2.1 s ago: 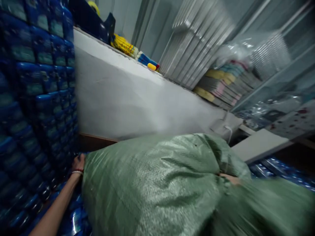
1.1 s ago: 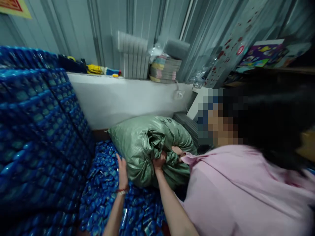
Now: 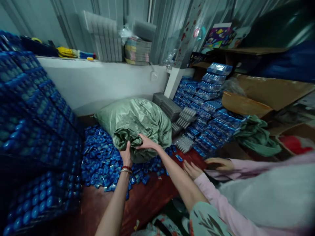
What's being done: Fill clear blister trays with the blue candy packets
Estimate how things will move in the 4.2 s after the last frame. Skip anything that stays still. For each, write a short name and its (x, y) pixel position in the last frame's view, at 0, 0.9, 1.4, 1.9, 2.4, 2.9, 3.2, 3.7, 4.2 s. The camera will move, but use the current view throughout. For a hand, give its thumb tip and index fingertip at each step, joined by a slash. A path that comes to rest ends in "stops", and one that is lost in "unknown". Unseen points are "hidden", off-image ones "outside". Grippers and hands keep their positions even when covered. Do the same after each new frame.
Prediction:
green woven sack: (135, 127) (150, 122) (153, 125) (146, 123) (142, 125) (142, 131) (145, 129) (151, 128) (148, 131)
left hand: (128, 143)/(123, 141) (140, 129)/(134, 120) (141, 120)/(143, 119) (123, 114)/(125, 114) (126, 109)/(123, 108) (142, 108)/(142, 102) (135, 101)/(134, 101) (137, 102)/(136, 102) (141, 104)/(139, 103)

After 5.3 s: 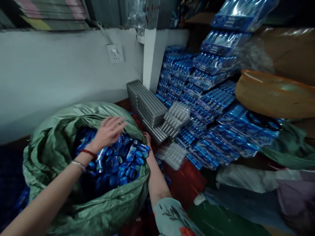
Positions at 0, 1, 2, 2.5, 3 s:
green woven sack: (86, 170) (92, 168) (103, 168) (110, 161) (104, 158)
heap of blue candy packets: (112, 161) (112, 161) (112, 161) (119, 172) (126, 168)
left hand: (120, 131)/(125, 124) (147, 136)/(147, 129) outside outside outside
right hand: (143, 134)/(142, 133) (148, 172)/(147, 163) (141, 181)/(145, 170) unknown

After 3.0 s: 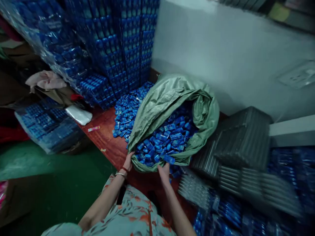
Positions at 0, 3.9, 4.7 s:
green woven sack: (172, 119) (169, 87) (182, 94)
heap of blue candy packets: (165, 139) (139, 92) (139, 92)
right hand: (158, 165)/(161, 160) (147, 79)/(146, 81) (151, 85)/(153, 84)

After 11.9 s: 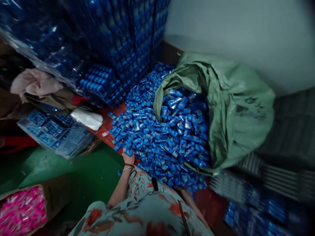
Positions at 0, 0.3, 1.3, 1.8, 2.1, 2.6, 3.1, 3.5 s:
right hand: (176, 184)/(177, 185) (177, 187)/(176, 188) (160, 183)/(158, 175) (153, 186)/(152, 181) (151, 180)/(149, 175) (151, 181)/(149, 179) (149, 186)/(148, 181) (151, 183)/(150, 186)

